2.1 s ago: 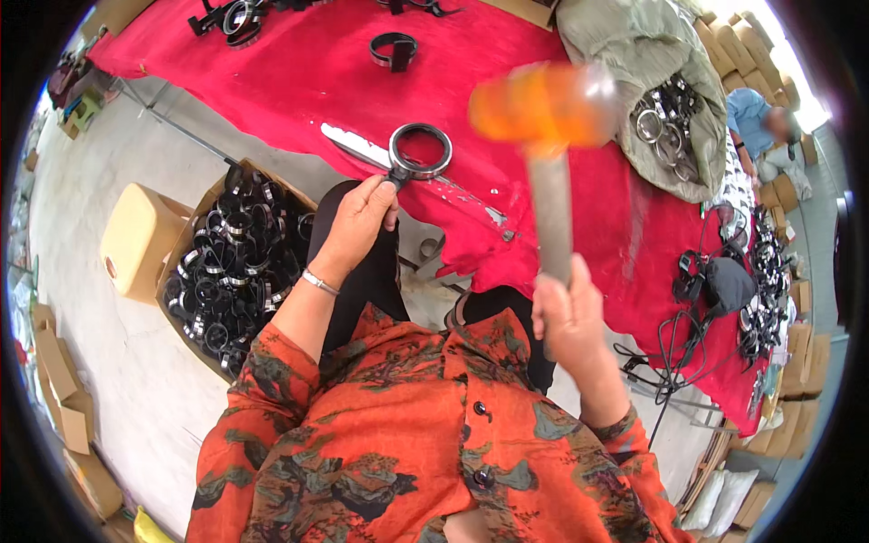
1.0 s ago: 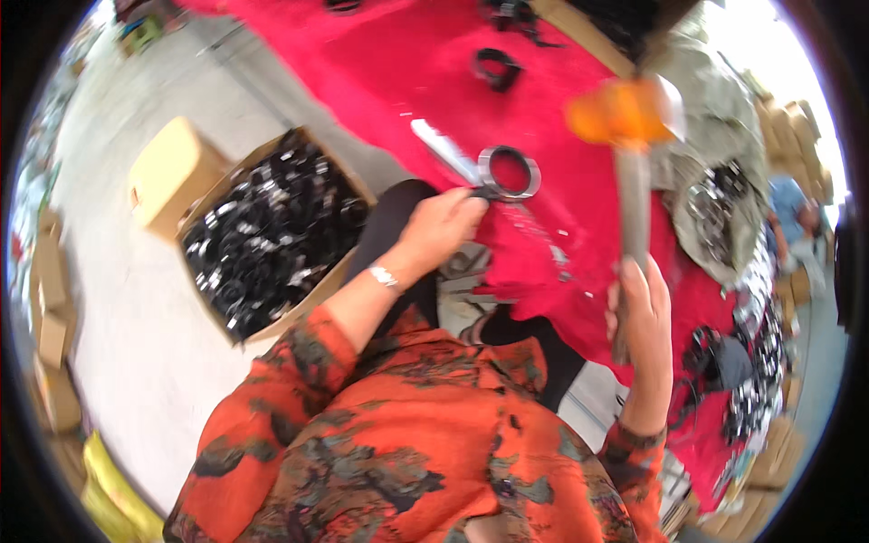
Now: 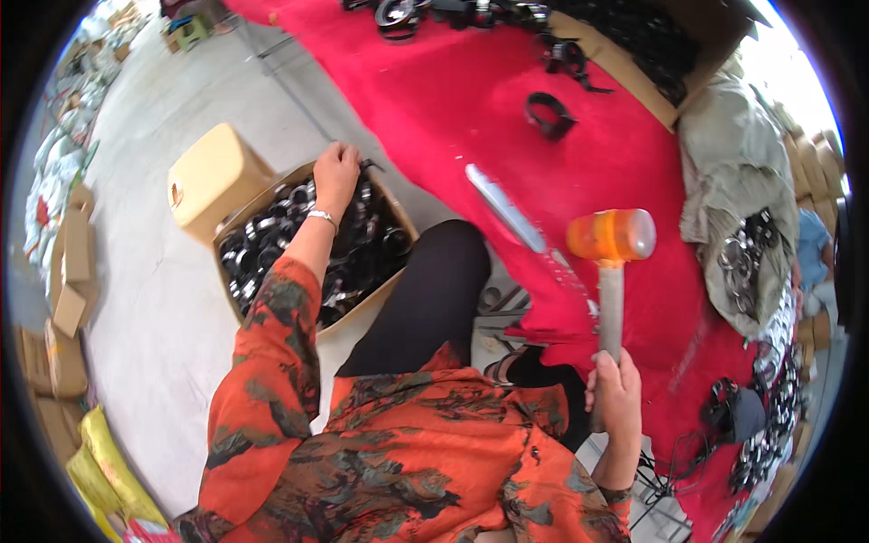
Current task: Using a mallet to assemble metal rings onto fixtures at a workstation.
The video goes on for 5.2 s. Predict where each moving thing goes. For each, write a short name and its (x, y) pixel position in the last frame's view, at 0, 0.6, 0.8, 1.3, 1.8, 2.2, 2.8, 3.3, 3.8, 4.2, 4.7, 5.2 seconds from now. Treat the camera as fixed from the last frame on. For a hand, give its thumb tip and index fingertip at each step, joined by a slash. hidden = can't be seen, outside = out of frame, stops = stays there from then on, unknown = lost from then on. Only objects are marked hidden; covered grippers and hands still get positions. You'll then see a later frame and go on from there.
orange-headed mallet: (611, 265) (596, 262) (596, 258) (626, 255) (526, 202) (577, 172) (648, 185) (627, 175) (568, 173) (567, 257) (607, 205) (591, 135)
black fixture with metal ring: (549, 115) (553, 131) (533, 168) (524, 199) (538, 199) (530, 203) (520, 196) (520, 197) (525, 198) (519, 196) stops
left hand: (356, 147)/(357, 157) (542, 133)/(544, 136) (493, 203)/(503, 207) (484, 224)/(483, 248) (496, 225)/(493, 248) (497, 229)/(491, 250) (485, 223)/(480, 248) (487, 223)/(483, 246) (492, 223)/(487, 247) (490, 221)/(486, 246) (483, 224)/(479, 249) (486, 228)/(483, 253)
right hand: (603, 354)/(598, 363) (591, 353)/(586, 363) (592, 349)/(585, 365) (594, 366)/(605, 356) (563, 315)/(583, 315) (596, 269)/(619, 280) (647, 290)/(636, 309) (616, 313)/(615, 328) (586, 302)/(611, 299) (577, 353)/(594, 349) (615, 302)/(612, 323) (607, 258)/(616, 269)

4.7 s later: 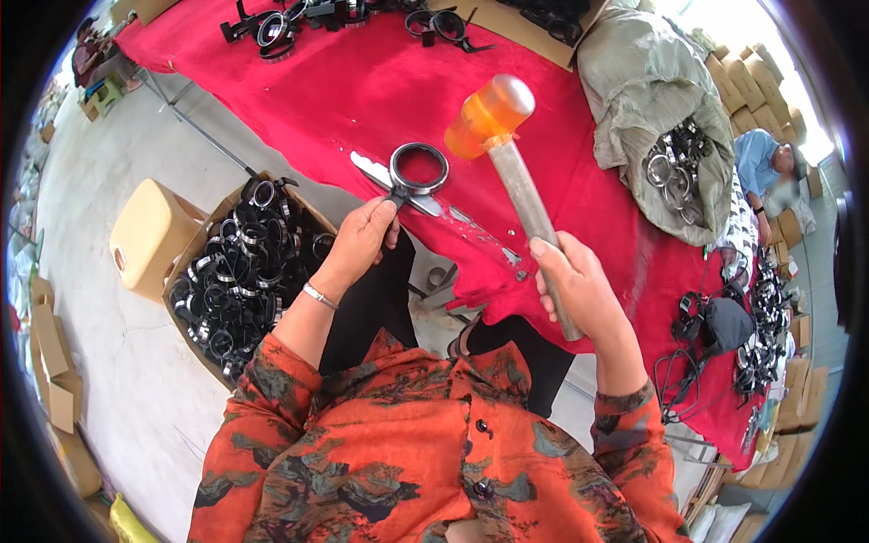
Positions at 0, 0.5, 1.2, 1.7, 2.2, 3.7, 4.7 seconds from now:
orange-headed mallet: (502, 149) (468, 86) (551, 177) (550, 177) (550, 205) (573, 198) (574, 208)
black fixture with metal ring: (418, 168) (415, 168) (284, 263) (317, 240) hidden hidden hidden
pair of black ring fixtures: (434, 26) (434, 26) (434, 26) (434, 26) (438, 20) (511, 99) (511, 99)
bunch of black fixtures with metal rings: (299, 20) (299, 20) (299, 20) (299, 20) (299, 20) (328, 9) (380, 11)
left hand: (388, 200)/(393, 226) (391, 204)/(396, 228) (280, 284)/(274, 294) (313, 256)/(307, 258) (434, 49)/(433, 26) (290, 11)/(295, 13) outside
right hand: (535, 243)/(540, 265) (511, 200)/(529, 211) (577, 258)/(576, 274) (575, 263)/(575, 277) (567, 288)/(569, 297) (597, 251)/(577, 275) (594, 248)/(574, 275)

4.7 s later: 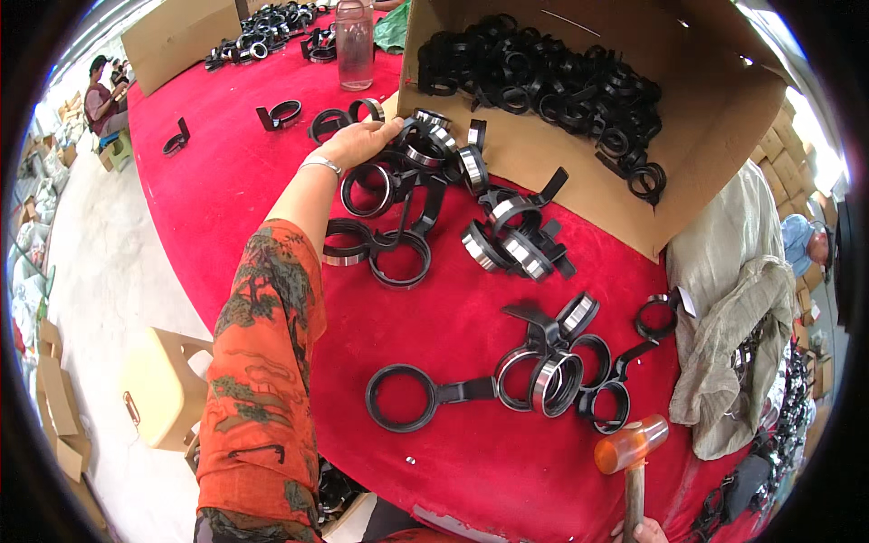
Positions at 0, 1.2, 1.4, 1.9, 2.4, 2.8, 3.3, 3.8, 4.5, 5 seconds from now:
orange-headed mallet: (634, 466) (641, 466) (640, 466) (630, 461) (629, 450) (626, 458) (635, 467) (638, 473) (629, 502) (615, 505)
black fixture with metal ring: hidden (654, 376) (654, 376) (654, 376) (654, 376) (654, 376) (654, 376) (654, 376) (656, 375) (530, 511)
black fixture with metal ring: (284, 113) (284, 113) (280, 113) (283, 148) (354, 262) (432, 247) stops
plain black ring fixture: (402, 398) (402, 398) (402, 398) (402, 398) (402, 398) (402, 398) (394, 351) (544, 397) (512, 368) (512, 368)
bunch of black fixtures with metal rings: (421, 176) (525, 238) stops
left hand: (398, 123)/(386, 122) (267, 131)/(274, 115) (260, 136)/(267, 122) (265, 163)/(264, 162) (362, 295)/(359, 293) (456, 297)/(452, 287) (384, 340)/(364, 314) (542, 414)/(548, 402) (627, 387)/(628, 380) (488, 527)/(486, 525)
right hand: (640, 522)/(617, 529) (647, 520)/(622, 528) (646, 521)/(621, 529) (639, 519)/(613, 528) (631, 514)/(612, 522) (622, 523)/(608, 518) (627, 523)/(611, 514) (642, 514)/(617, 512) outside/(601, 536) outside/(593, 539)

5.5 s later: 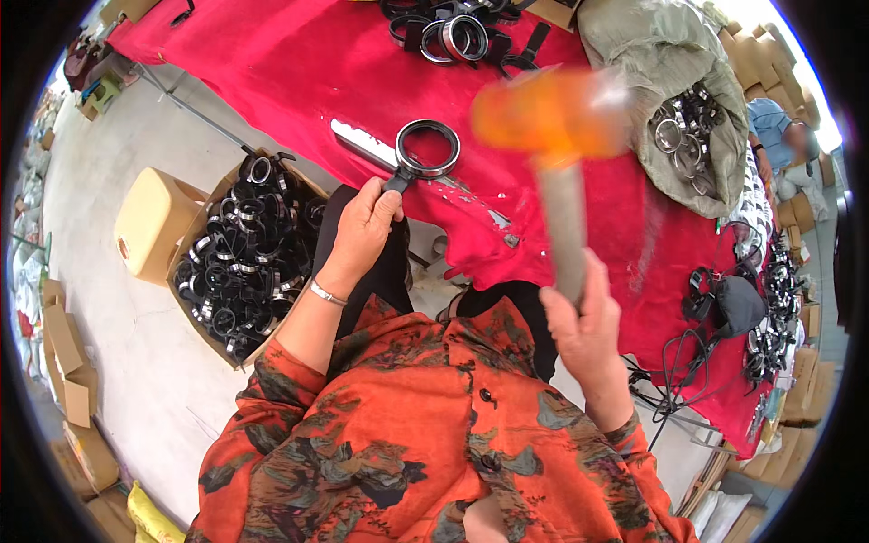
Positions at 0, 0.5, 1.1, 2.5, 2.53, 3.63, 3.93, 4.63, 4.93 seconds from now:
orange-headed mallet: (557, 156) (512, 96) (430, 94) (507, 127) (506, 121) (528, 146) (524, 145) (513, 149) (515, 149)
black fixture with metal ring: (464, 38) (464, 38) (464, 38) (464, 38) (464, 38) (464, 38) (467, 38) (346, 87) (432, 77)
left hand: (395, 191)/(394, 206) (398, 196)/(396, 212) (399, 200)/(394, 216) (400, 195)/(399, 213) (397, 197)/(398, 214) (262, 163)/(260, 159) (460, 61)/(464, 47) (366, 120)/(360, 113) (456, 112)/(449, 99)
right hand: (546, 292)/(570, 249) (522, 231)/(546, 190) (503, 193)/(515, 149) (537, 244)/(544, 210) (540, 233)/(546, 199) (561, 242)/(564, 214) (555, 242)/(560, 218) (556, 249)/(553, 219) (557, 248)/(555, 223)

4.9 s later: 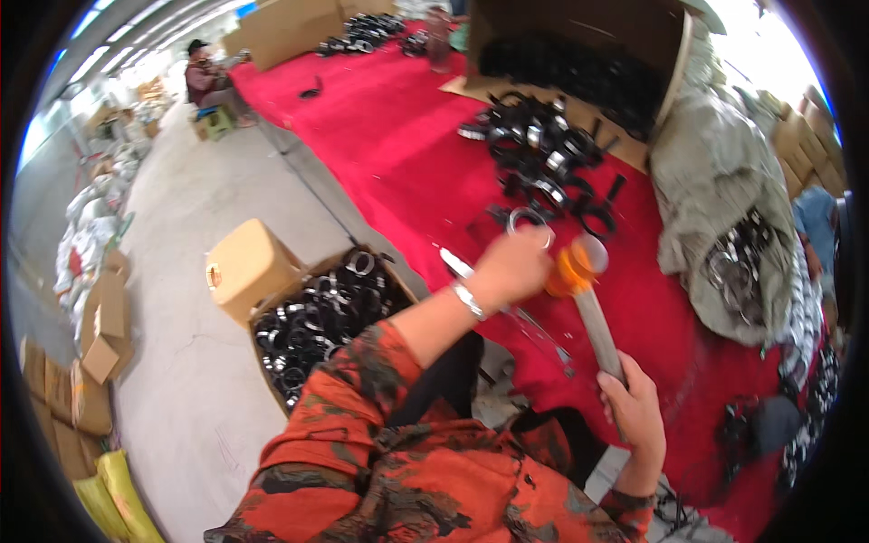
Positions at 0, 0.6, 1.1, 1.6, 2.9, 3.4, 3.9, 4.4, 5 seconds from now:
orange-headed mallet: (585, 295) (583, 295) (575, 297) (548, 309) (577, 250) (591, 281) (482, 275) (585, 291) (543, 217)
black fixture with metal ring: (528, 227) (530, 254) (495, 271) (497, 273) (497, 274) (500, 271) (507, 270) (500, 275) (495, 275)
left hand: (543, 258)/(539, 246) (502, 261)/(499, 254) (473, 296)/(474, 305) (473, 297)/(474, 312) (469, 295)/(469, 312) (471, 294)/(473, 311) (476, 296)/(477, 312) (475, 301)/(473, 319) (468, 302)/(472, 320)
right hand: (606, 379)/(609, 359) (600, 377)/(607, 359) (592, 387)/(597, 366) (568, 408)/(586, 374) (599, 330)/(597, 318) (581, 398)/(604, 363) (532, 354)/(545, 322) (597, 379)/(604, 358) (567, 320)/(583, 288)

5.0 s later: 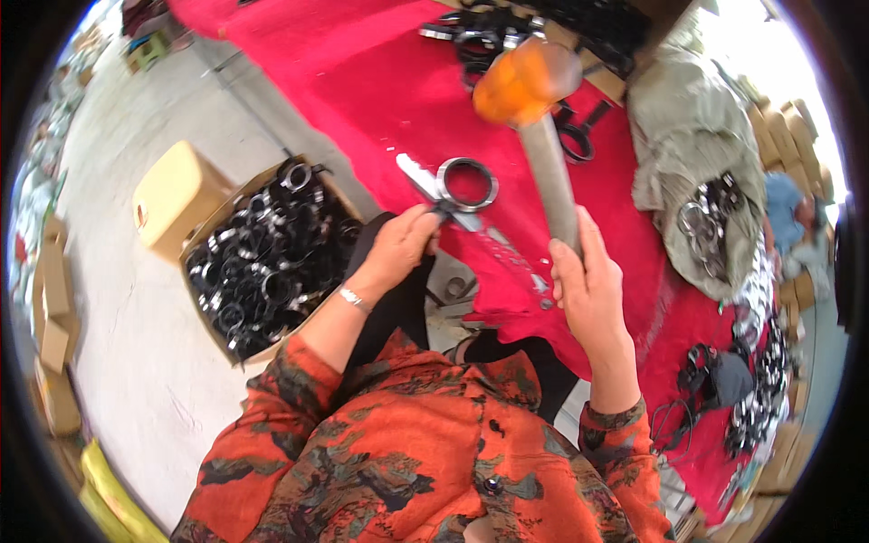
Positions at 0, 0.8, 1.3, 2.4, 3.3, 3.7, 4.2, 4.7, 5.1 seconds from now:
orange-headed mallet: (536, 125) (590, 224) (584, 222) (585, 218) (570, 225) (554, 219) (538, 129) (511, 113) (488, 153)
black fixture with metal ring: (532, 110) (532, 110) (568, 95) (486, 138) (472, 192) (467, 193) stops
left hand: (432, 214)/(434, 236) (378, 147)/(374, 135) (556, 141)/(564, 135) (510, 184)/(485, 160) (448, 209)/(444, 226) (443, 216)/(448, 218) (443, 218)/(436, 244) (440, 213)/(430, 239) (434, 206)/(431, 233)
right hand: (556, 246)/(572, 211) (603, 312)/(602, 293) (595, 316)/(596, 297) (597, 311)/(596, 293) (568, 344)/(592, 301) (568, 330)/(575, 301) (566, 242)/(575, 219) (556, 249)/(568, 205) (550, 290)/(570, 232)

